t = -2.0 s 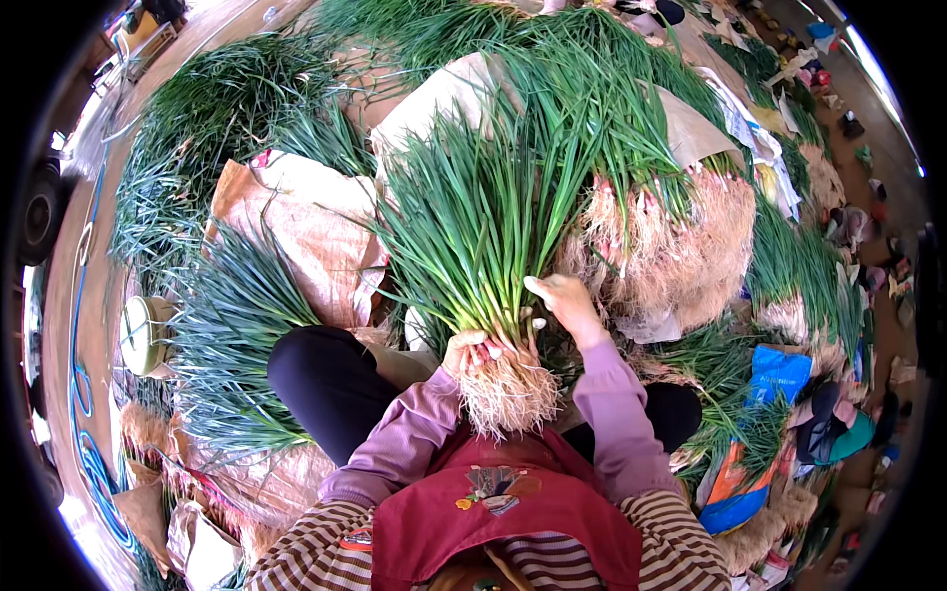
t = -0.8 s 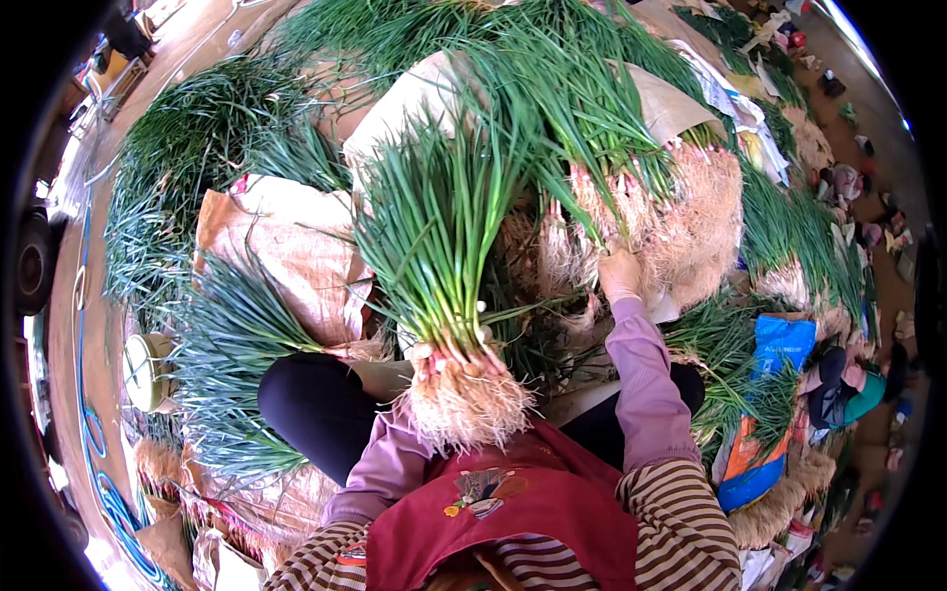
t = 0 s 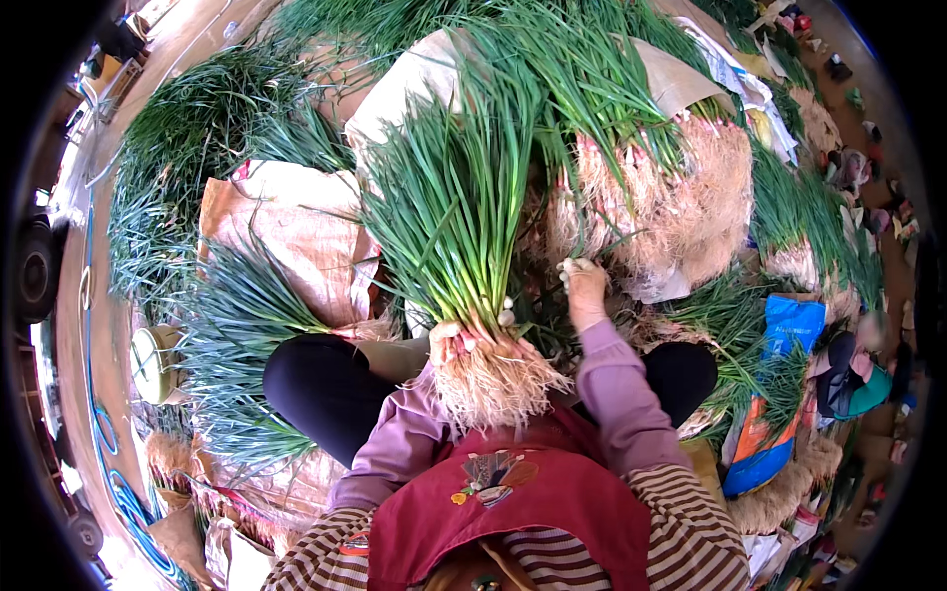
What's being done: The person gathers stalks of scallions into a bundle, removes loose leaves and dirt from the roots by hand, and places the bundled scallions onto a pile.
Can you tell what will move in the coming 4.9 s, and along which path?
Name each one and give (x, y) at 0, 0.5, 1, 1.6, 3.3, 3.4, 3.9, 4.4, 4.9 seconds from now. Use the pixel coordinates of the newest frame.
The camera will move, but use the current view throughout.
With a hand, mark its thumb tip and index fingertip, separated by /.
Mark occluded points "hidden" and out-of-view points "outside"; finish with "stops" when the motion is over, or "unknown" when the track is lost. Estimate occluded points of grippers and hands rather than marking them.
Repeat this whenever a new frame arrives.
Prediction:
large scallion bundle: (465, 266) (456, 273) (457, 273) (460, 271) (448, 263) (424, 268) (296, 282) (304, 294) (309, 266)
left hand: (456, 326)/(505, 295) (447, 327)/(497, 297) (446, 326)/(502, 305) (453, 323)/(499, 296) (466, 334)/(491, 335) (409, 352)/(451, 336) (270, 403)/(301, 354) (281, 438)/(309, 407) (303, 387)/(335, 316)
right hand: (560, 265)/(556, 271) (519, 338)/(515, 331) (564, 280)/(568, 280) (532, 282)/(533, 281) (501, 144)/(492, 146) (616, 74)/(605, 76) (504, 292)/(494, 263) (465, 185)/(466, 192) (470, 388)/(411, 300)

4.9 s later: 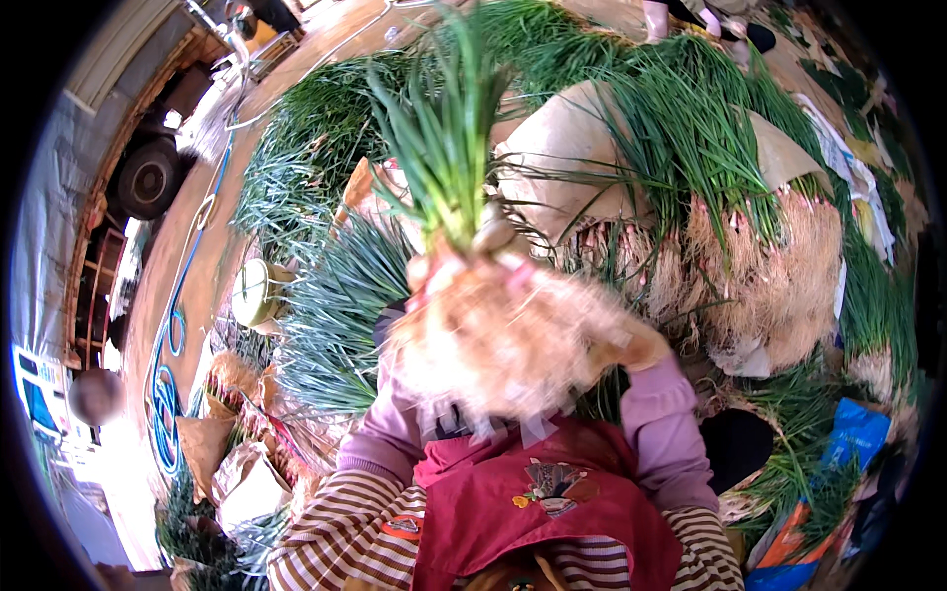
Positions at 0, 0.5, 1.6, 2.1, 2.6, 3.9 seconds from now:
large scallion bundle: (465, 229) (348, 193) (370, 376) (347, 365) hidden hidden
left hand: (455, 278)/(499, 237) (395, 189)/(415, 181) (431, 384)/(432, 386) (418, 399)/(419, 403) (340, 329)/(319, 313) (603, 291)/(608, 282)
right hand: (564, 358)/(538, 278) (558, 293)/(548, 310) (679, 347)/(681, 343) (657, 363)/(663, 354) (746, 256)/(747, 258) (680, 269)/(683, 276)

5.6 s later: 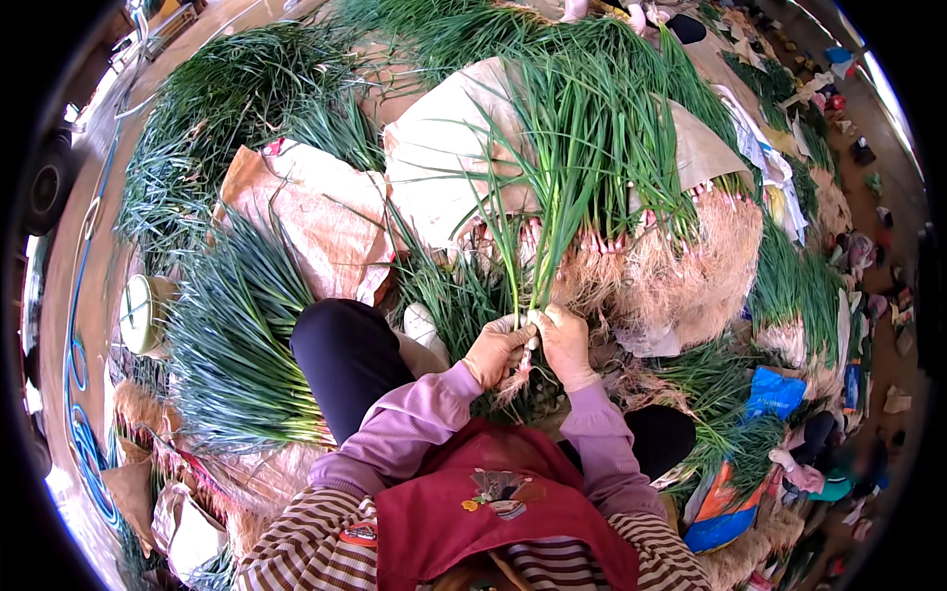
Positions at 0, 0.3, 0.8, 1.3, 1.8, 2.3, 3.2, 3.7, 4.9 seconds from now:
small scallion bundle: (530, 281) (536, 282) (482, 267) (464, 271) (495, 273) (476, 283) (469, 283) (469, 289) (465, 297)
left hand: (533, 325)/(536, 328) (530, 338)/(545, 349) (498, 314)/(510, 320) (508, 315)/(508, 303) (508, 320)/(513, 324) (490, 331)/(488, 331) (487, 329)/(484, 336) (493, 340)/(488, 347) (491, 346)/(494, 331)
right hand: (535, 314)/(534, 317) (558, 290)/(539, 299) (528, 357)/(542, 357) (542, 258)/(544, 260) (586, 303)/(583, 304) (505, 337)/(504, 340) (492, 315)/(491, 327) (502, 297)/(498, 303) (525, 357)/(524, 355)

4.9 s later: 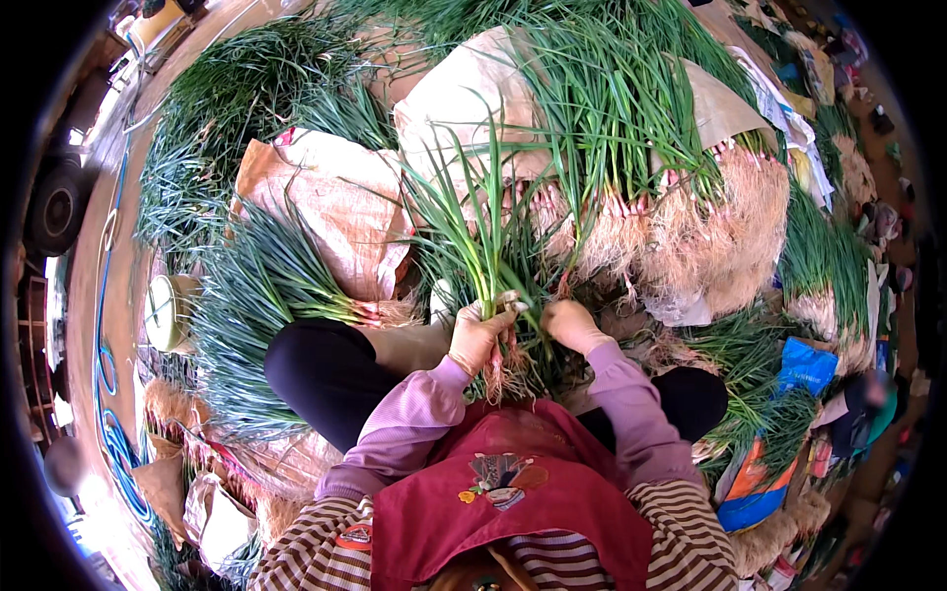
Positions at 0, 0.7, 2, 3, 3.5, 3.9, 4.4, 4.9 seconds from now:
small scallion bundle: (484, 266) (510, 259) (504, 251) (483, 248) (500, 251) (493, 255) (484, 258) (456, 248)
left hand: (513, 315)/(516, 299) (537, 312)/(539, 314) (534, 293)/(539, 295) (517, 277)/(521, 270) (532, 288)/(530, 296) (515, 285)/(522, 290) (506, 293)/(513, 301) (481, 279)/(492, 274)
right hand: (551, 327)/(551, 325) (537, 283)/(535, 293) (544, 265)/(543, 280) (609, 196)/(612, 199) (537, 267)/(540, 271) (532, 274)/(528, 281) (529, 253)/(521, 261) (548, 243)/(549, 243)

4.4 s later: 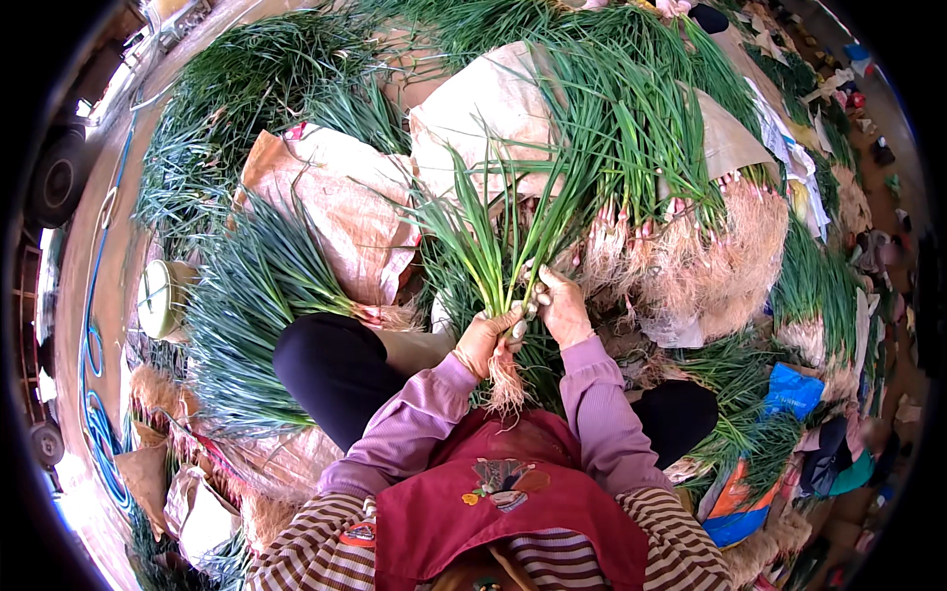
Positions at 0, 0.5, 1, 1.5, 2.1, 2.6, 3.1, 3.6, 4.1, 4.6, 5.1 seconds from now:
small scallion bundle: (497, 272) (474, 260) (491, 256) (481, 262) (497, 263) (507, 265) (482, 241) (507, 258) (498, 260) (504, 258) (511, 264)
left hand: (516, 308)/(523, 316) (497, 293)/(507, 289) (517, 300)/(515, 292) (508, 294)/(506, 298) (522, 305)/(524, 299) (532, 311)/(528, 325) (518, 285)/(521, 278) (543, 303)/(541, 289) (537, 301)/(535, 306) (536, 302)/(536, 288) (542, 311)/(539, 316)
right hand: (540, 270)/(532, 277) (557, 261)/(557, 261) (548, 251)/(553, 247) (521, 340)/(530, 340) (544, 280)/(542, 287) (528, 293)/(539, 300) (586, 261)/(601, 266) (552, 321)/(552, 332) (554, 296)/(560, 302) (595, 261)/(594, 264) (543, 285)/(548, 298)

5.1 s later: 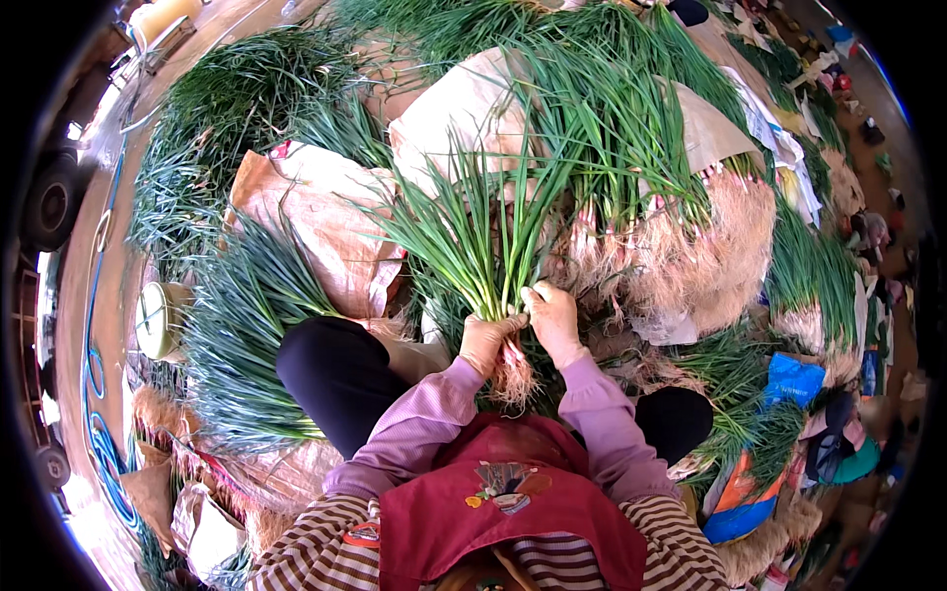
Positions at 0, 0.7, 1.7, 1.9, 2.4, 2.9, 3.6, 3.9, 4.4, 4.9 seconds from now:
small scallion bundle: (490, 272) (487, 268) (495, 273) (492, 275) (485, 273) (433, 243) (490, 241) (509, 257) (494, 246) (504, 253)
left hand: (523, 317)/(521, 322) (515, 313)/(516, 323) (526, 324)/(524, 316) (521, 332)/(517, 323) (508, 322)/(508, 316) (451, 296)/(456, 275) (536, 295)/(539, 280) (541, 305)/(541, 306) (523, 304)/(531, 295) (535, 305)/(541, 295)
right hand: (524, 291)/(530, 303) (531, 338)/(531, 340) (542, 286)/(528, 300) (544, 273)/(536, 274) (541, 356)/(545, 351) (498, 386)/(500, 385) (607, 257)/(608, 263) (553, 299)/(554, 309) (587, 278)/(599, 286) (579, 297)/(582, 291)

